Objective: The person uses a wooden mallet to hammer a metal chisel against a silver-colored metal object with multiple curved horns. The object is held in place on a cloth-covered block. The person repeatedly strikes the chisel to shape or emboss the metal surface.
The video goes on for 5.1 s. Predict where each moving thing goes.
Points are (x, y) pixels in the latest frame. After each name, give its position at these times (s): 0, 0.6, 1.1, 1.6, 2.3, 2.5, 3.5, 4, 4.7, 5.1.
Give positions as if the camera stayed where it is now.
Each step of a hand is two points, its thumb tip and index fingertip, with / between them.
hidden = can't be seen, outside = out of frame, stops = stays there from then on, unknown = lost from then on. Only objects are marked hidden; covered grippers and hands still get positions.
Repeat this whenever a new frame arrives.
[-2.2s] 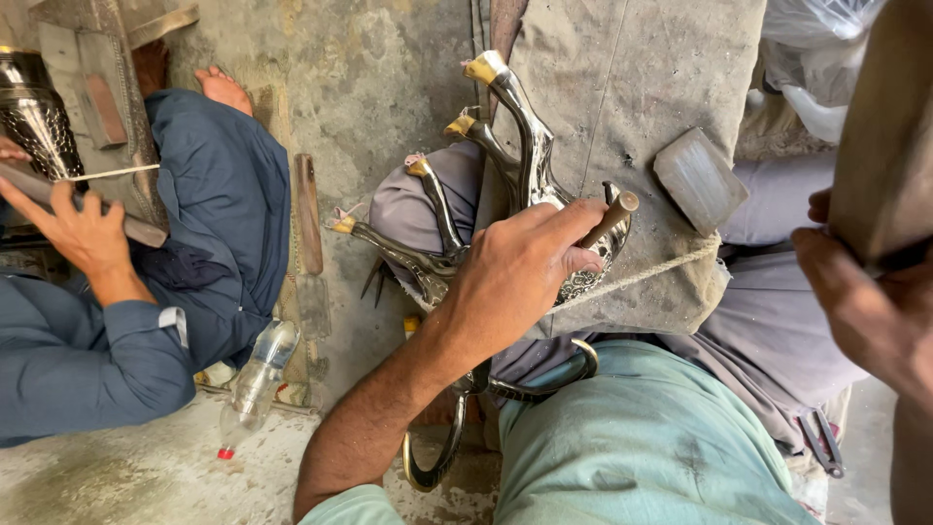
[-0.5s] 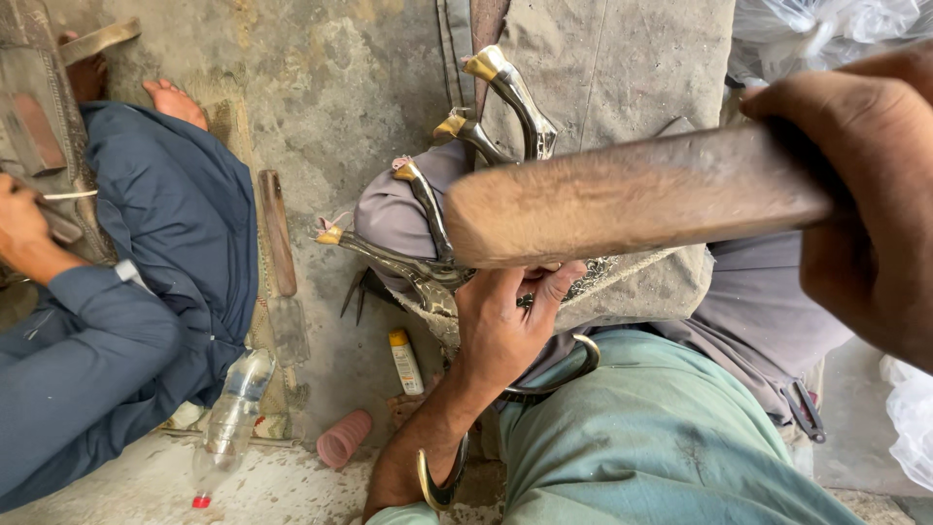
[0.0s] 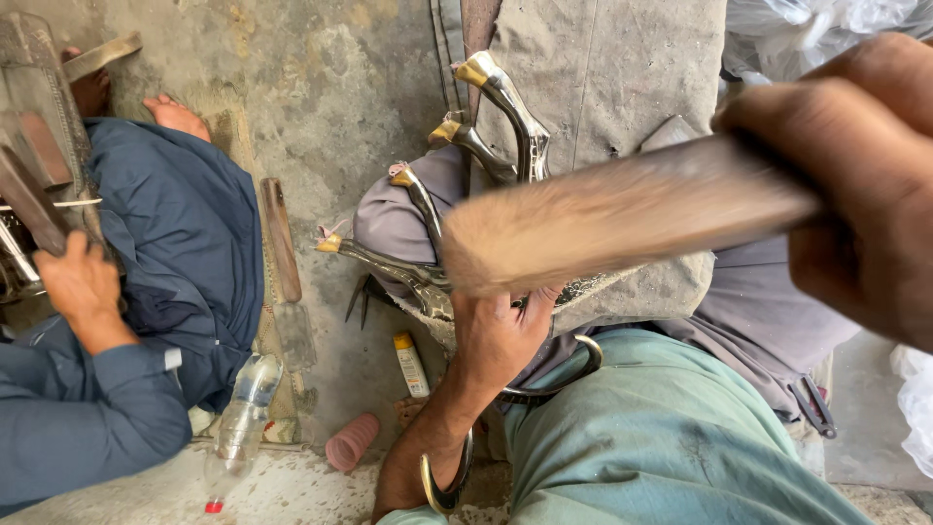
flat wooden mallet: (649, 209) (672, 200) (682, 195) (722, 213) (826, 196) (799, 229) (738, 226) (755, 220) (793, 211) (734, 243)
metal chisel: hidden (522, 283) (544, 263) (524, 248) (496, 227) (605, 183) (662, 213) (656, 211) (660, 211) (660, 219)
left hand: (571, 269)/(551, 252) (567, 266)/(549, 255) (573, 273)/(552, 248) (573, 276)/(549, 255) (528, 254)/(511, 218) (611, 231)/(602, 179) (647, 249)/(658, 202) (642, 246)/(654, 195) (647, 248)/(656, 199) (646, 252)/(654, 207)
right hand: (815, 187)/(748, 95) (818, 204)/(761, 116) (806, 216)/(771, 136) (803, 213)/(751, 130) (751, 277)/(781, 260) (725, 305)/(759, 285) (707, 299)/(731, 268) (702, 296)/(723, 262) (705, 303)/(723, 263) (696, 321)/(719, 296)

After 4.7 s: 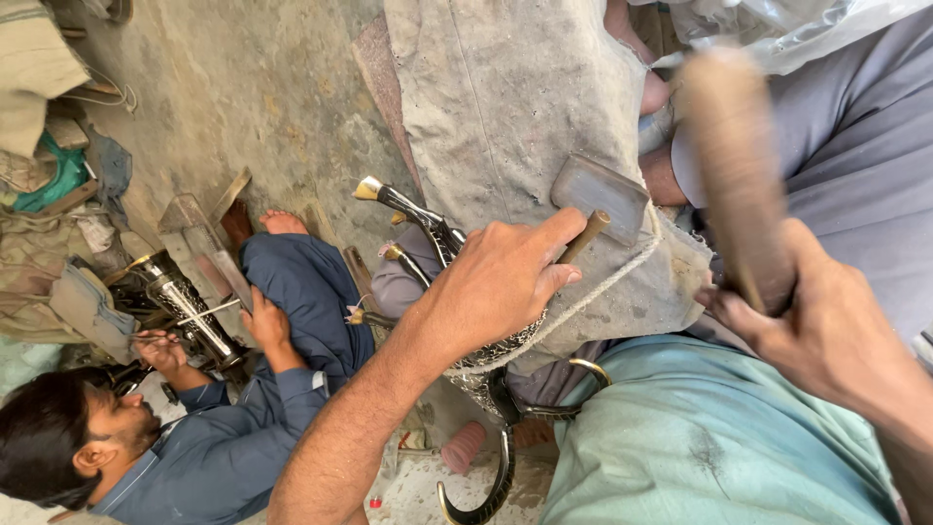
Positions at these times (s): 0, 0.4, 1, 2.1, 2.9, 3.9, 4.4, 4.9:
flat wooden mallet: (741, 197) (702, 238) (705, 231) (627, 290) (721, 233) (740, 184) (728, 232) (800, 194)
metal chisel: (583, 238) (589, 244) (598, 264) (487, 317) (517, 233) (579, 231) (589, 230) (594, 233)
left hand: (579, 276)/(574, 229) (582, 280)/(577, 234) (566, 283)/(585, 249) (497, 345)/(484, 302) (532, 269)/(511, 224) (582, 267)/(566, 222) (587, 267)/(576, 221) (595, 269)/(589, 222)
right hand: (715, 298)/(743, 241) (726, 313)/(763, 275) (724, 301)/(769, 265) (628, 368)/(667, 407) (737, 284)/(776, 216) (760, 268)/(776, 200) (781, 269)/(768, 204) (787, 279)/(809, 215)

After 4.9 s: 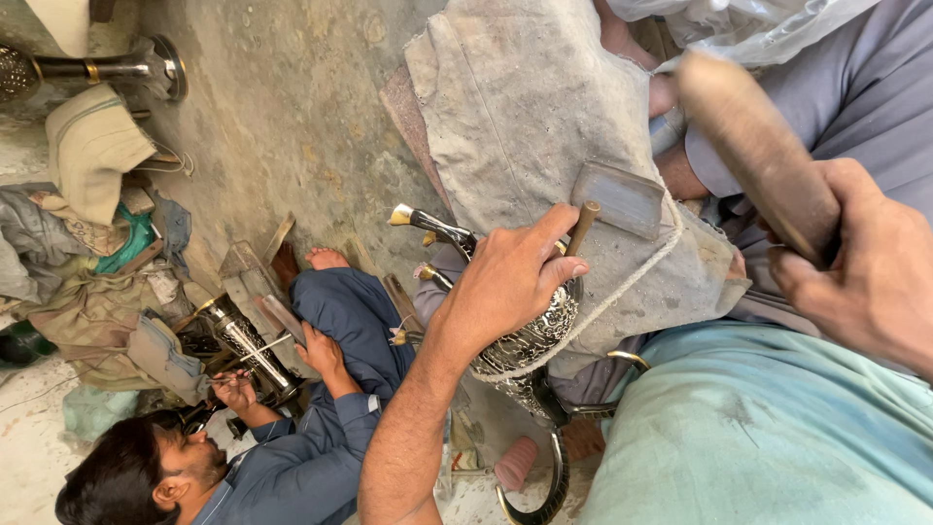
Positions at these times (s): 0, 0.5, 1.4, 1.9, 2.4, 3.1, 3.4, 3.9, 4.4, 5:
flat wooden mallet: (765, 163) (730, 233) (744, 287) (770, 203) (678, 160) (719, 113) (663, 176) (680, 197) (720, 184) (707, 215)
metal chisel: (580, 232) (590, 238) (612, 276) (543, 242) (544, 242) (545, 237) (546, 239) (554, 242) (564, 244) (567, 252)
left hand: (587, 266)/(574, 222) (591, 273)/(585, 225) (584, 287)/(617, 252) (559, 265)/(539, 231) (562, 269)/(539, 239) (560, 266)/(543, 232) (562, 265)/(541, 234) (564, 268)/(553, 224) (574, 271)/(562, 232) (580, 277)/(567, 241)
right hand: (790, 253)/(801, 187) (800, 276)/(779, 215) (795, 322)/(818, 276) (814, 264)/(825, 207) (740, 238)/(705, 161) (786, 206)/(742, 142) (767, 231)/(734, 152) (766, 229)/(740, 149) (765, 235)/(775, 162) (792, 271)/(777, 188)

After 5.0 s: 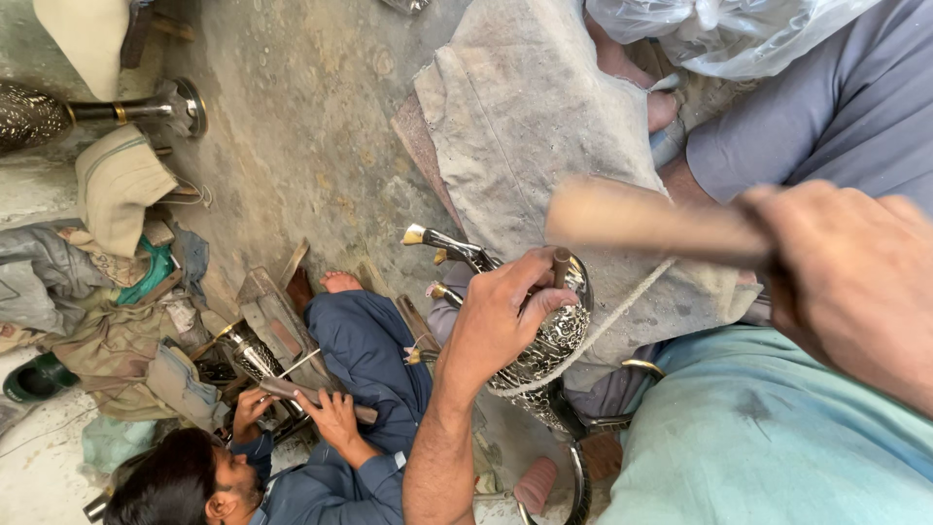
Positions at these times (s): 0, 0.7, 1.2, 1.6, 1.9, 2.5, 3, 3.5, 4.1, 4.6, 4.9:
flat wooden mallet: (678, 229) (772, 217) (882, 174) (899, 170) (907, 167) (711, 151) (671, 159) (588, 271) (611, 263) (610, 153) (478, 284)
metal chisel: (560, 270) (475, 316) (430, 430) (444, 420) (446, 379) (501, 312) (513, 306) (517, 308) (518, 309) (479, 319) (498, 324)
left hand: (573, 294)/(559, 260) (496, 331)/(475, 306) (451, 428)/(433, 413) (461, 419)/(445, 404) (465, 388)/(452, 365) (523, 331)/(491, 298) (533, 325)/(505, 294) (534, 322)/(508, 288) (539, 322)/(510, 289) (503, 318)/(491, 311) (517, 322)/(507, 315)
right hand: (778, 279)/(753, 200) (794, 290)/(822, 222) (835, 222)/(914, 177) (847, 219)/(932, 180) (857, 227)/outside (753, 223)/(769, 154) (697, 253)/(685, 185) (663, 288)/(612, 230) (713, 286)/(645, 238) (660, 223)/(661, 165) (561, 251)/(512, 240)

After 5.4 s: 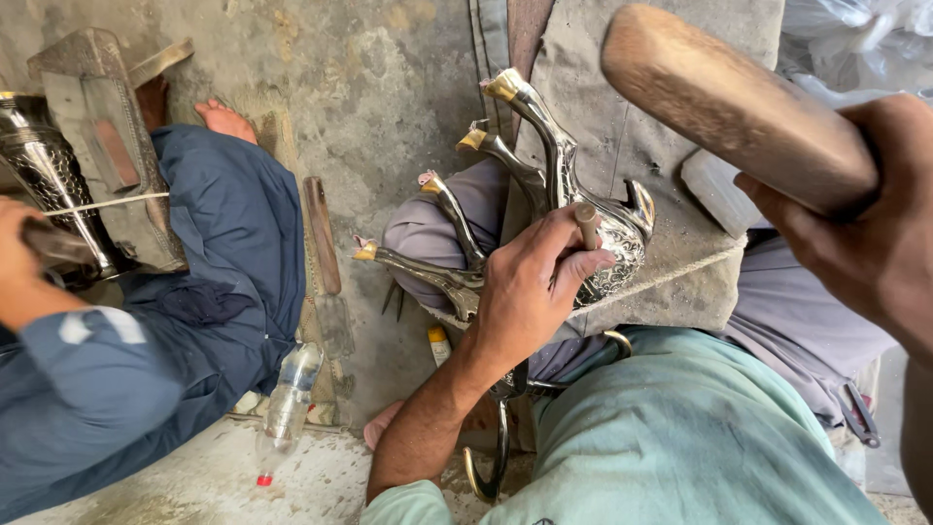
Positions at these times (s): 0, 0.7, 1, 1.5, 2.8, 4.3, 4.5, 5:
flat wooden mallet: (746, 114) (669, 166) (613, 146) (596, 164) (726, 174) (846, 177) (875, 191) (901, 184)
metal chisel: (589, 230) (591, 236) (573, 239) (559, 261) (606, 242) (488, 244) (503, 235) (606, 232)
left hand: (609, 259)/(592, 224) (609, 262)/(589, 233) (602, 261)/(578, 249) (595, 264)/(574, 259) (623, 266)/(608, 227) (530, 252)/(505, 237) (543, 248)/(516, 222) (625, 259)/(614, 207)
right hand: (752, 180)/(809, 136) (771, 181)/(765, 127) (734, 174)/(725, 99) (736, 209)/(718, 101) (773, 219)/(785, 144) (802, 259)/(864, 234) (831, 271)/(888, 270) (877, 275)/(917, 220)

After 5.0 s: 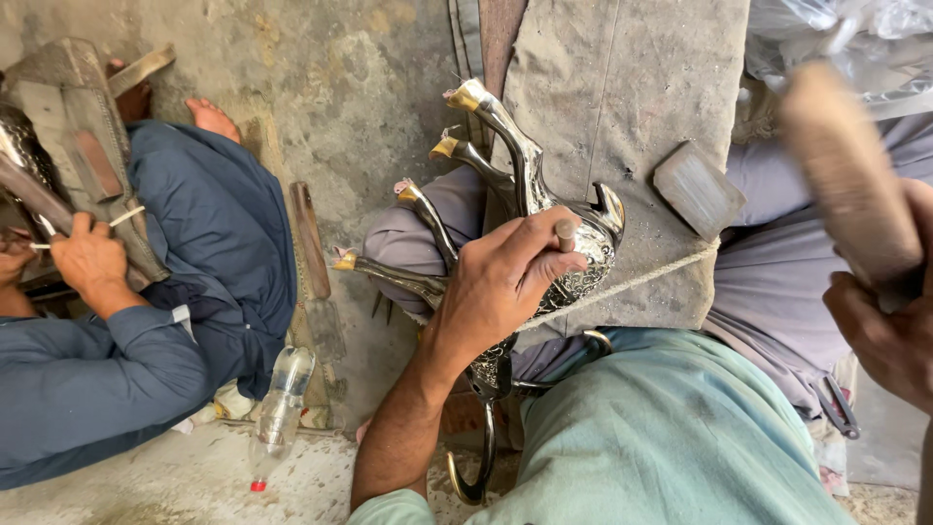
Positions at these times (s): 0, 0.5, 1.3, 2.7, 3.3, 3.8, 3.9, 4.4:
flat wooden mallet: (853, 187) (773, 182) (878, 154) (780, 239) (782, 262) (848, 198) (709, 243) (831, 233)
metal chisel: (566, 239) (584, 228) (584, 229) (601, 236) (571, 225) (581, 242) (574, 254) (579, 256)
left hand: (585, 264)/(572, 215) (596, 255)/(583, 210) (590, 258)/(590, 206) (606, 264)/(607, 216) (586, 256)/(585, 213) (584, 270)/(586, 223) (584, 271)/(586, 223) (583, 279)/(587, 233)
right hand: (835, 275)/(868, 221) (809, 276)/(810, 192) (790, 265)/(825, 182) (796, 309)/(807, 263) (791, 325)/(815, 267) (777, 306)/(825, 225) (818, 300)/(793, 235) (800, 316)/(828, 248)

